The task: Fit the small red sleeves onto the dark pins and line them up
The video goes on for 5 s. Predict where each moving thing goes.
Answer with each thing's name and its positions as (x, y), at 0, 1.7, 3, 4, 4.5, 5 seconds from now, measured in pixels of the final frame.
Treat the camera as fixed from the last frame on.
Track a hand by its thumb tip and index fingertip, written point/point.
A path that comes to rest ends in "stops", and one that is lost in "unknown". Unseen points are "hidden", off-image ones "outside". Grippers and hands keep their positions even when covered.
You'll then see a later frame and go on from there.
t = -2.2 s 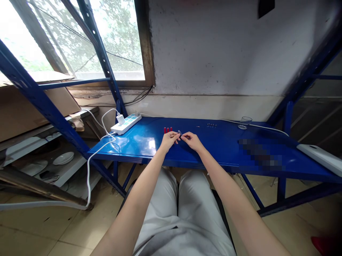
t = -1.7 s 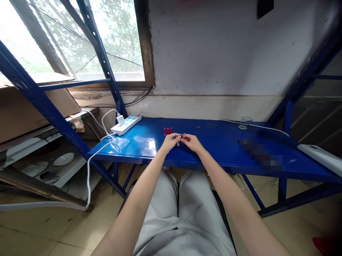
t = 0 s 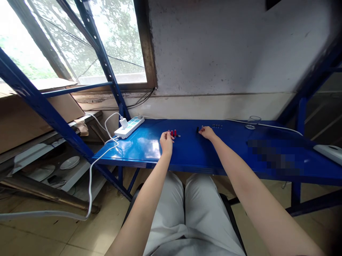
small black sleeve: hidden (186, 126) (187, 136) (186, 136) stops
right hand: (199, 132)/(200, 133) (191, 129)/(191, 130) (194, 134)/(193, 141) (192, 134)/(192, 141) (190, 135)/(191, 141) (189, 135)/(189, 142)

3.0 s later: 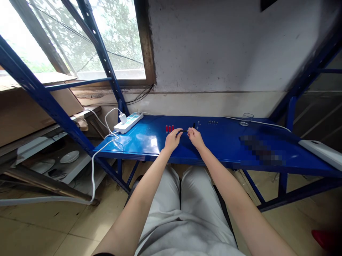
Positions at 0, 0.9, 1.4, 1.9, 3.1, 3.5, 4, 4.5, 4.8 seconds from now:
small black sleeve: (183, 131) (183, 131) (182, 131) (181, 132) (181, 132) (181, 132) (181, 132) (180, 132) (176, 131)
left hand: (182, 133)/(183, 129) (180, 132)/(181, 130) (178, 131)/(179, 136) (176, 129)/(177, 137) (180, 132)/(180, 131) (180, 132)/(180, 131) (179, 131)/(179, 132) (177, 130)/(177, 136) (172, 128)/(174, 136)

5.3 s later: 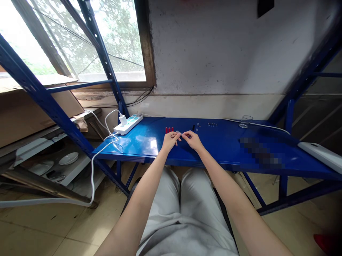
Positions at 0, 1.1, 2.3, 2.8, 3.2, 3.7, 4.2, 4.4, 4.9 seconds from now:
small black sleeve: (184, 135) (195, 130) (195, 129) (194, 130) (194, 130) (194, 130) hidden hidden hidden
left hand: (181, 133)/(180, 136) (178, 134)/(179, 136) (179, 135)/(180, 137) (179, 135)/(180, 137) (175, 131)/(177, 136) (164, 129)/(168, 133) (172, 118)/(171, 119) (174, 128)/(173, 126) (172, 129)/(172, 128)
right hand: (183, 134)/(183, 136) (194, 132)/(196, 134) (193, 131)/(195, 132) (197, 133)/(198, 133) (196, 131)/(197, 134) (196, 134)/(198, 134) (192, 131)/(190, 130) (191, 132)/(189, 132) (191, 133)/(189, 134)

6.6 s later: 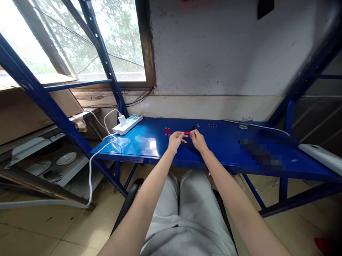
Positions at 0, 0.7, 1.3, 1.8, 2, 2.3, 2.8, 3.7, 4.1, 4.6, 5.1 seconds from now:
small red sleeve: (186, 134) (182, 133) (186, 135) (187, 137) (189, 137) (197, 134) (195, 132) stops
right hand: (191, 132)/(190, 136) (189, 134)/(188, 134) (188, 134)/(187, 134) (183, 139)/(184, 140) (186, 138)/(187, 139) (194, 135)/(196, 138) (194, 134)/(195, 136) (197, 135)/(198, 136) (196, 134)/(198, 138) (196, 134)/(198, 136) (200, 130)/(198, 130)

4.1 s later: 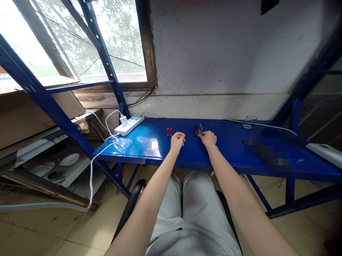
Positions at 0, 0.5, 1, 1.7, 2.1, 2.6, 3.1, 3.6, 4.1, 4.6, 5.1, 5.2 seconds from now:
small red sleeve: (171, 132) (171, 132) (171, 132) (171, 132) (171, 132) (184, 127) (187, 135) (187, 135) (182, 133) (184, 133) (181, 133) (177, 132)
left hand: (185, 135)/(185, 137) (185, 134)/(185, 136) (189, 135)/(190, 136) (172, 128)/(172, 127) (172, 129)/(172, 130) (181, 125)/(182, 125) (184, 134)/(185, 132) (186, 135)/(186, 133) (182, 133)/(183, 132) (183, 132)/(183, 131) (181, 132)/(181, 131) (179, 131)/(179, 131)
right hand: (199, 134)/(200, 138) (199, 134)/(201, 136) (203, 130)/(201, 130) (197, 131)/(195, 132) (196, 132)/(194, 133) (195, 132)/(193, 133) (192, 133)/(191, 136) (192, 133)/(192, 139) (193, 133)/(193, 138) (191, 134)/(191, 138) (189, 137)/(188, 136) (190, 137)/(190, 137)

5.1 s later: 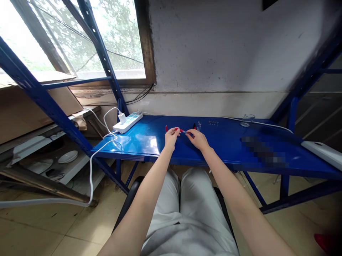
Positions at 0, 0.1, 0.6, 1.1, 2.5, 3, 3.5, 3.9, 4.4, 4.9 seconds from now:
small red sleeve: (179, 130) (175, 129) (179, 131) (180, 131) (196, 132) (196, 132) hidden hidden hidden hidden
small red sleeve: (166, 129) (166, 129) (166, 129) (166, 129) hidden (167, 127) (178, 128) (182, 133) (180, 132) (179, 131)
small translucent tube: (185, 132) (185, 131) (199, 131) (199, 131) (200, 131) (200, 131) hidden hidden hidden hidden
left hand: (179, 129)/(179, 129) (178, 129)/(177, 128) (182, 132)/(182, 131) (184, 133)/(184, 132) (176, 118)/(174, 115) (168, 126)/(166, 128) (176, 128)/(178, 127) (181, 132)/(183, 132) (178, 131)/(181, 130) (179, 131)/(179, 130)
right hand: (187, 134)/(186, 133) (188, 134)/(188, 134) (201, 135)/(201, 135) (199, 135)/(199, 136) (209, 128)/(210, 128) (208, 128)/(207, 128) (186, 134)/(184, 131) (186, 133)/(187, 135) (187, 133)/(187, 135) (186, 134)/(185, 132)

